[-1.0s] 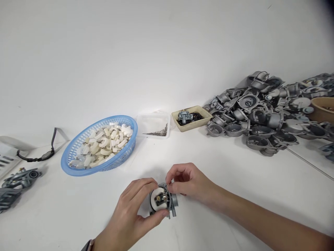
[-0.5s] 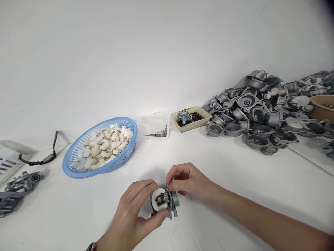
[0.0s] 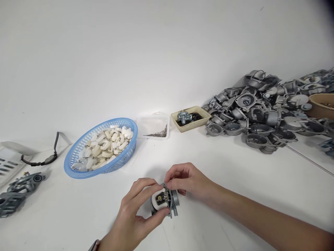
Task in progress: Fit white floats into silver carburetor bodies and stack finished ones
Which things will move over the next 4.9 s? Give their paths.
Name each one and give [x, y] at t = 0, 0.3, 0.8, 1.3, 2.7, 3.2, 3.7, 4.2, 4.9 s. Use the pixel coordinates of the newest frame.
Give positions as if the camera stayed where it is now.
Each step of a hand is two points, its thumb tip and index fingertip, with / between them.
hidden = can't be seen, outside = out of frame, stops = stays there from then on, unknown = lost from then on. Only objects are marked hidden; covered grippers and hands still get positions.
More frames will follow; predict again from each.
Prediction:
left hand: [163, 206]/[164, 189] [163, 206]/[164, 189] [163, 205]/[165, 188] [162, 205]/[165, 188] [162, 204]/[164, 192] [162, 205]/[163, 186] [163, 205]/[162, 187] [165, 210]/[163, 180] [165, 212]/[167, 181]
right hand: [166, 185]/[165, 184] [169, 184]/[167, 184] [166, 185]/[167, 184] [168, 185]/[165, 185] [170, 184]/[166, 181] [170, 182]/[166, 179] [170, 184]/[165, 178] [170, 184]/[164, 179] [178, 202]/[163, 188]

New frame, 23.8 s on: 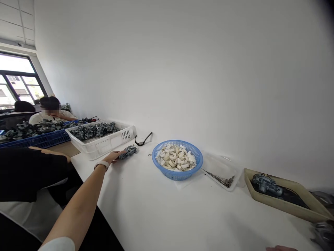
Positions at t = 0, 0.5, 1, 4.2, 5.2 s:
silver carburetor body: [123, 155] [125, 155] [193, 190] outside outside
left hand: [124, 151]/[123, 152] [130, 151]/[127, 152] [184, 196]/[192, 179] outside outside

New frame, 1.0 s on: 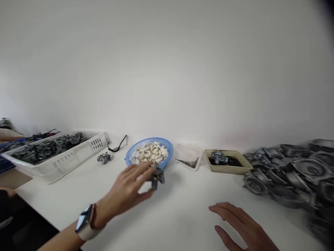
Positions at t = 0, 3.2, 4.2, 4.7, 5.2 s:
silver carburetor body: [156, 177] [202, 225] [207, 230] [204, 227] [204, 227]
white plastic float: hidden hidden [160, 155] [188, 194] [184, 202]
left hand: [151, 185]/[155, 168] outside [195, 239]/[202, 219] [190, 230]/[194, 213] [181, 209]/[180, 191]

